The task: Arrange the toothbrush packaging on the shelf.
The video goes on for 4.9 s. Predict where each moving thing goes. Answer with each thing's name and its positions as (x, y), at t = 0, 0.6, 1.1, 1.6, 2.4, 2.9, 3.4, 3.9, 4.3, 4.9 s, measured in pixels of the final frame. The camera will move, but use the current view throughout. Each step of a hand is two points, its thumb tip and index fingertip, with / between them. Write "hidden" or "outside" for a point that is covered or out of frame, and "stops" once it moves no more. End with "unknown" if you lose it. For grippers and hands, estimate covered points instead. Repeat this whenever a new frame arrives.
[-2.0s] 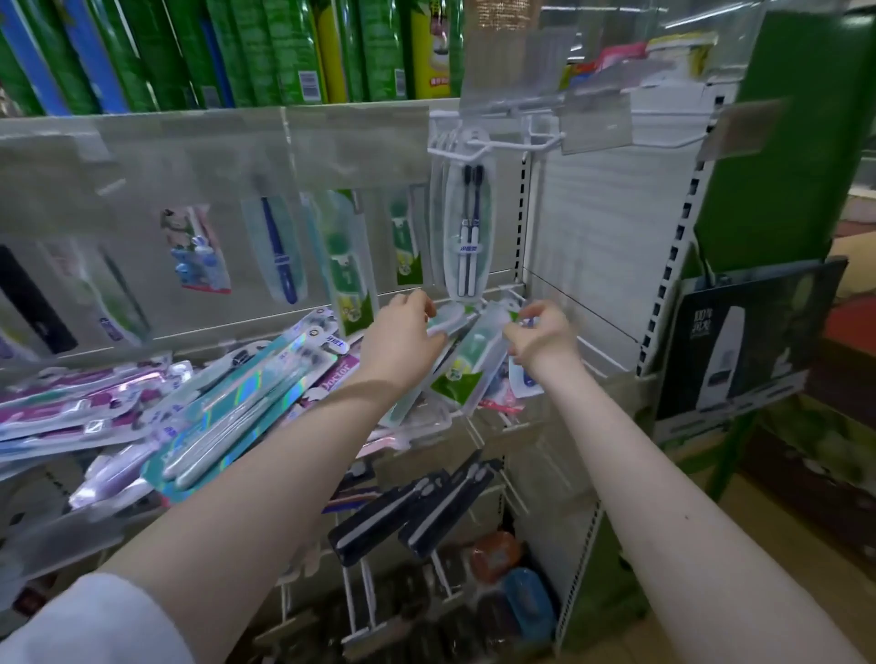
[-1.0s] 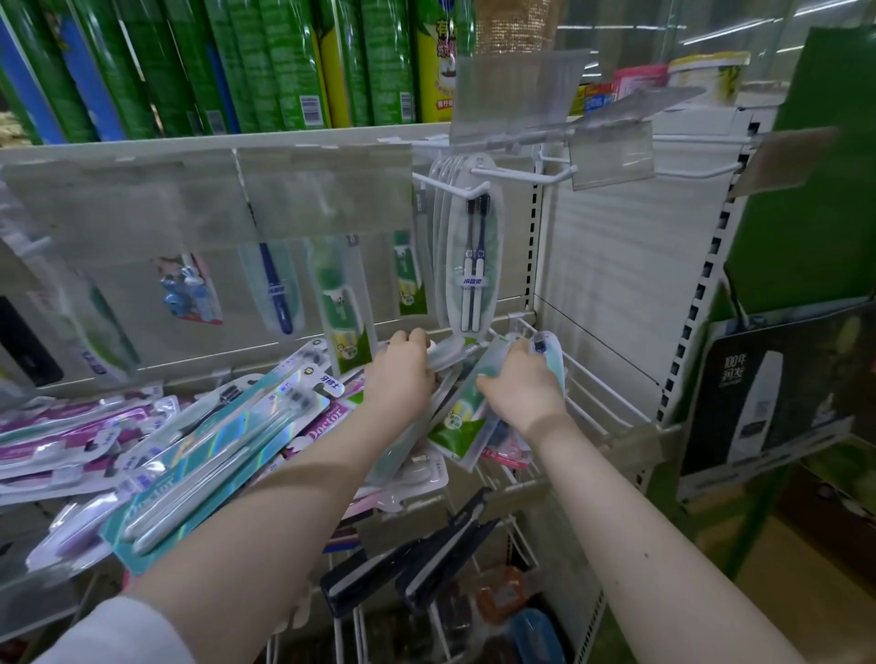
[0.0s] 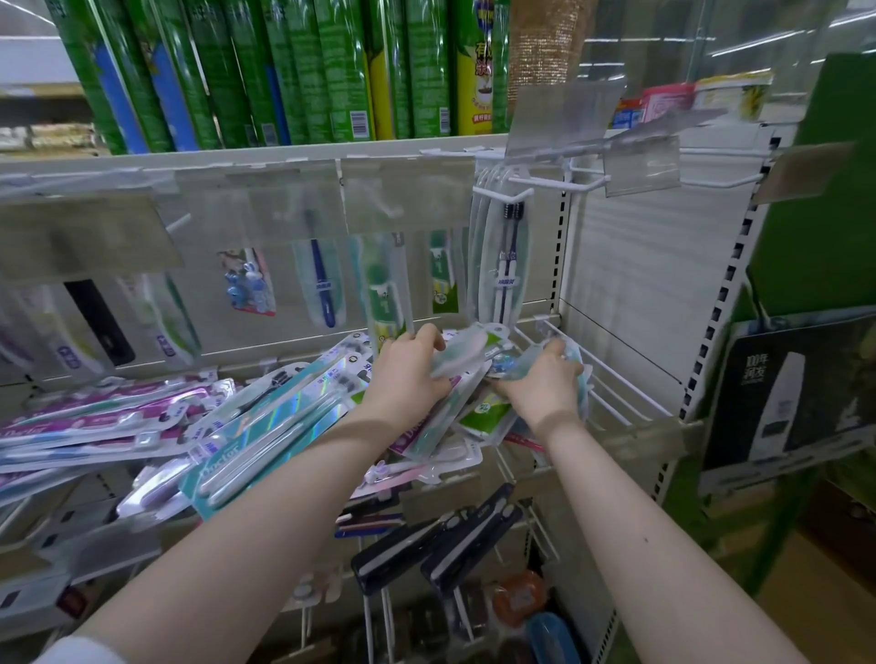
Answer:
green toothbrush pack with pink brush: (441, 363) (425, 358) (427, 359) (389, 382) (350, 412) (443, 385) (475, 341) (477, 326) (492, 307) (490, 310)
green toothbrush and toothpaste pack: (504, 389) (507, 384) (513, 362) (481, 383) (437, 431) (518, 384) (540, 339) (551, 328) (569, 311) (575, 314)
left hand: (447, 376)/(438, 346) (428, 378)/(427, 338) (435, 378)/(429, 327) (436, 380)/(401, 346) (393, 347)/(369, 376) (478, 307)/(454, 348) (483, 253)/(495, 301) (505, 234)/(484, 276) (518, 223)/(496, 244) (512, 218)/(479, 255)
right hand: (493, 381)/(551, 346) (501, 381)/(533, 350) (498, 362)/(538, 339) (471, 338)/(487, 350) (428, 368)/(433, 377) (490, 328)/(496, 319) (512, 272)/(515, 295) (530, 255)/(516, 255) (542, 228)/(530, 255) (541, 224)/(531, 257)

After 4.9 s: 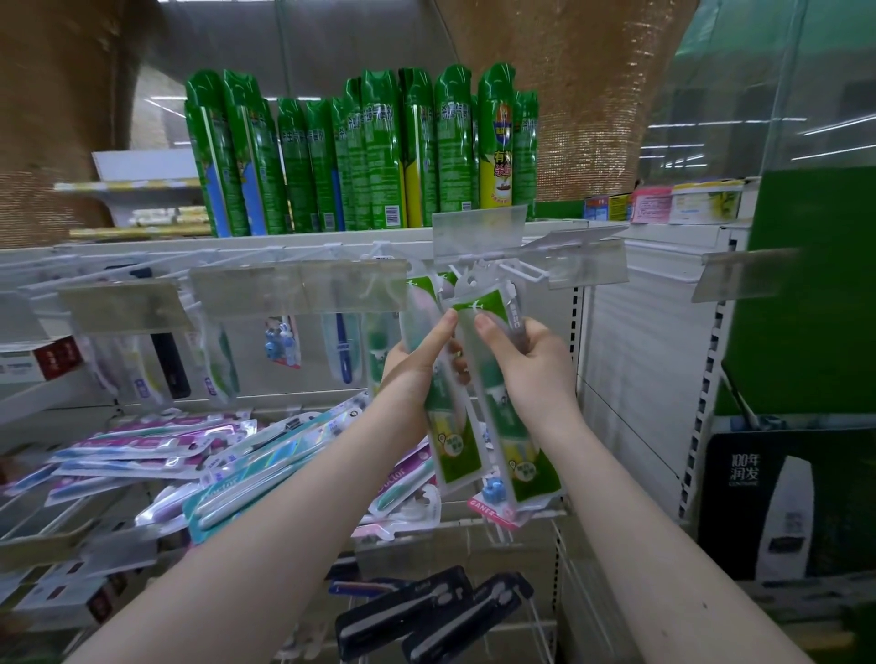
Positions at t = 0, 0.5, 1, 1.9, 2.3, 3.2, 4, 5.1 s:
green toothbrush pack with pink brush: (441, 381) (435, 384) (434, 376) (429, 368) (438, 358) (460, 391) (485, 386) (468, 363)
green toothbrush and toothpaste pack: (505, 392) (504, 389) (482, 380) (458, 342) (462, 335) (442, 314) stops
left hand: (459, 305)/(442, 332) (463, 326)/(452, 334) (468, 346)/(450, 339) (448, 333)/(445, 331) (449, 314)/(458, 326) (456, 352)/(466, 350) (428, 319)/(448, 337) (457, 324)/(444, 311)
right hand: (478, 311)/(478, 338) (473, 309)/(480, 336) (477, 340)/(481, 330) (457, 332)/(465, 349) (453, 349)/(449, 351) (455, 346)/(454, 343) (482, 331)/(481, 333) (465, 316)/(465, 323)

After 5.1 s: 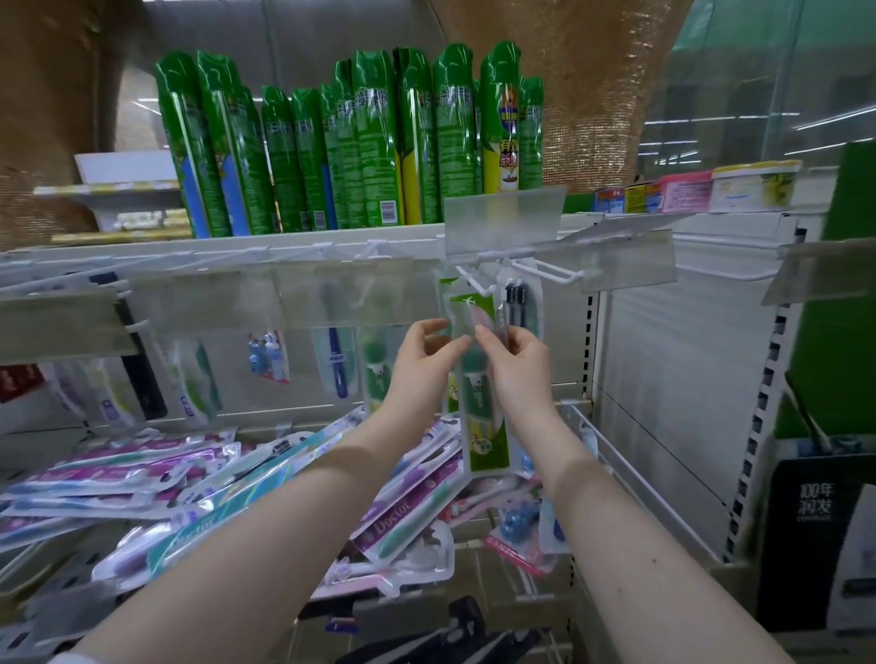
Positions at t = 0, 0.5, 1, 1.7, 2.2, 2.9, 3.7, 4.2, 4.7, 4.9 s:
green toothbrush pack with pink brush: (479, 376) (468, 352) (461, 348) (460, 340) stops
green toothbrush pack with pale green brush: (375, 356) (375, 356) (375, 356) (375, 356) (375, 356) (375, 356) (375, 356) (384, 357) (391, 376) (393, 379)
green toothbrush pack with orange brush: hidden hidden hidden hidden hidden hidden (353, 350) (353, 350) (372, 351) (374, 350)
left hand: (468, 333)/(451, 317) (473, 341)/(446, 316) (466, 338)/(432, 313) (452, 360)/(440, 339) (380, 380)/(373, 368) (316, 386)/(310, 373) (319, 392)/(320, 374) (333, 395)/(335, 373) (383, 379)/(363, 348) (389, 375)/(365, 342)
right hand: (476, 323)/(476, 331) (467, 310)/(467, 330) (462, 307)/(459, 327) (477, 343)/(490, 330) (437, 380)/(449, 359) (356, 391)/(415, 365) (348, 389)/(425, 367) (359, 383)/(416, 356) (364, 406)/(401, 383) (356, 410)/(396, 376)

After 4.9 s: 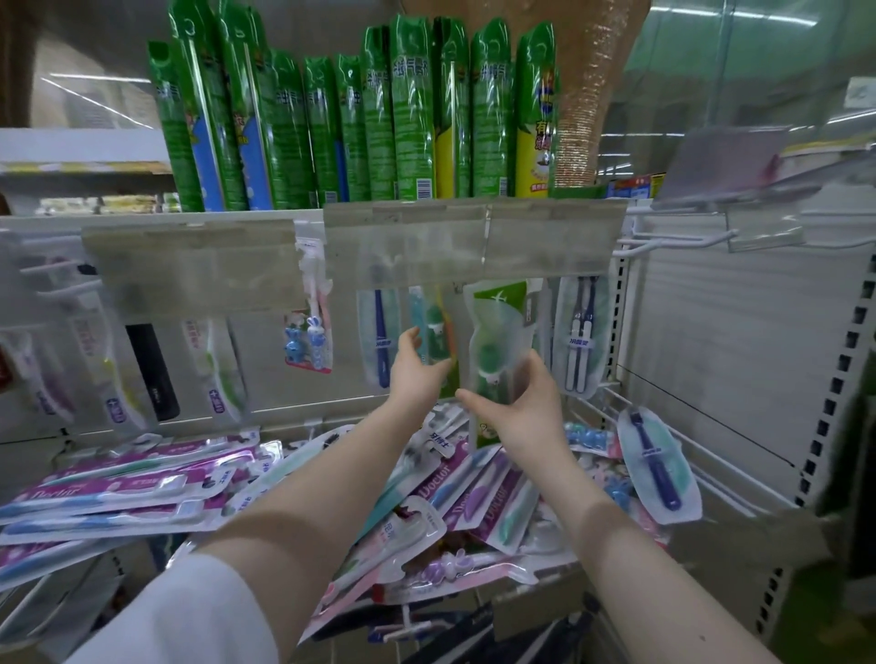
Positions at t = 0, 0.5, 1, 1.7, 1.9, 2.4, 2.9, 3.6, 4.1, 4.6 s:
green toothbrush pack with pale green brush: (494, 356) (513, 369) (582, 384) (630, 402) (658, 417) (773, 424) outside (875, 568) (751, 478) (728, 398)
green toothbrush pack with orange brush: (437, 333) (450, 337) (470, 341) (517, 352) (534, 357) (620, 370) (728, 496) (585, 598) (534, 501) (531, 429)
left hand: (454, 359)/(418, 326) (456, 343)/(439, 323) (475, 349)/(465, 323) (528, 382)/(533, 331) (546, 391)/(549, 336) (615, 407)/(629, 346) (659, 474)/(700, 469) (606, 449)/(575, 485) (525, 401)/(519, 435) (516, 350)/(486, 394)
right hand: (452, 391)/(488, 354) (470, 407)/(501, 361) (518, 427)/(549, 393) (551, 443)/(593, 399) (572, 452)/(616, 404) (663, 470)/(716, 409) outside (757, 486)/(785, 502) (679, 407)/(679, 389) (704, 313)/(649, 326)

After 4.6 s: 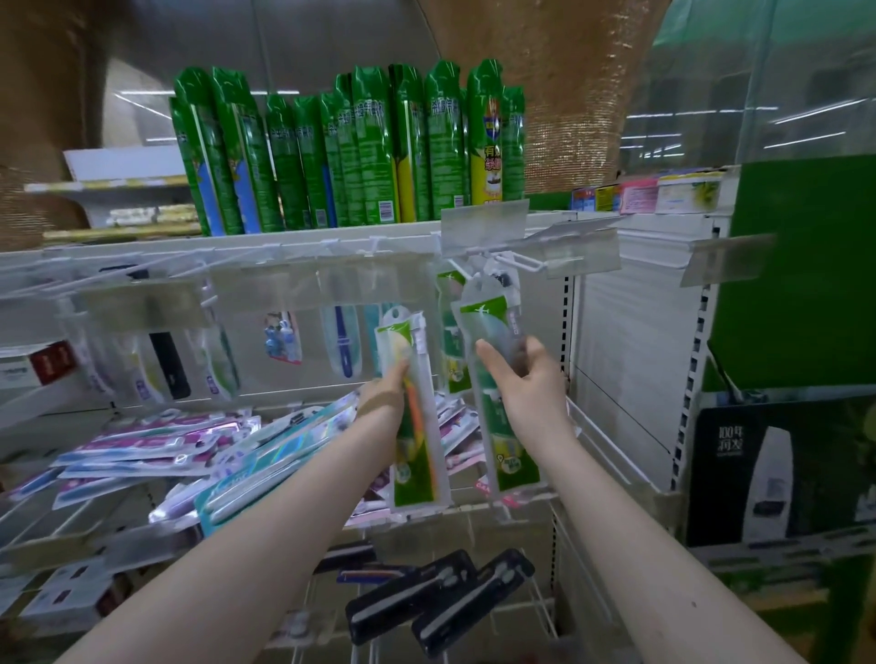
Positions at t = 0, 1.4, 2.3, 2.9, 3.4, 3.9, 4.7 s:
green toothbrush pack with pale green brush: (498, 389) (479, 358) (462, 335) (454, 339) stops
green toothbrush pack with orange brush: (412, 411) (415, 385) (414, 362) (436, 376) (471, 387) (492, 376) (487, 379)
left hand: (404, 351)/(395, 384) (409, 339)/(415, 360) (406, 320)/(408, 335) (429, 333)/(431, 353) (445, 342)/(473, 354) (411, 357)/(425, 380) (427, 339)/(437, 357)
right hand: (475, 330)/(492, 334) (462, 312)/(479, 319) (450, 296)/(478, 301) (480, 317)/(491, 312) (470, 346)/(465, 344) (487, 322)/(481, 328) (479, 323)/(475, 336)

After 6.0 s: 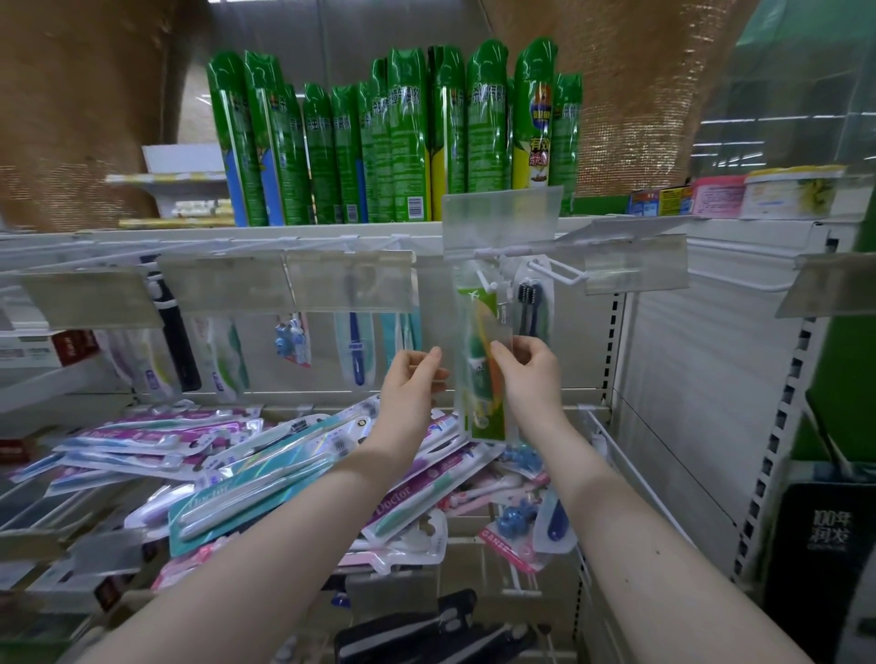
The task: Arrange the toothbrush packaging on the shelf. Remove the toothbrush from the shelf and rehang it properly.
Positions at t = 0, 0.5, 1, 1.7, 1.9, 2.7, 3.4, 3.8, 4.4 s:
left hand: (435, 345)/(442, 361) (394, 379)/(403, 394) (171, 505)/(181, 520) (166, 530)/(157, 516) (201, 512)/(192, 492) (191, 441)/(187, 422) (121, 400)/(109, 388) (58, 379)/(55, 364) (61, 385)/(70, 366)
right hand: (493, 338)/(501, 337) (485, 375)/(497, 361) (305, 482)/(331, 454) (290, 511)/(311, 488) (323, 475)/(336, 457) (263, 409)/(275, 396) (157, 381)/(173, 366) (95, 369)/(123, 355) (99, 365)/(140, 351)

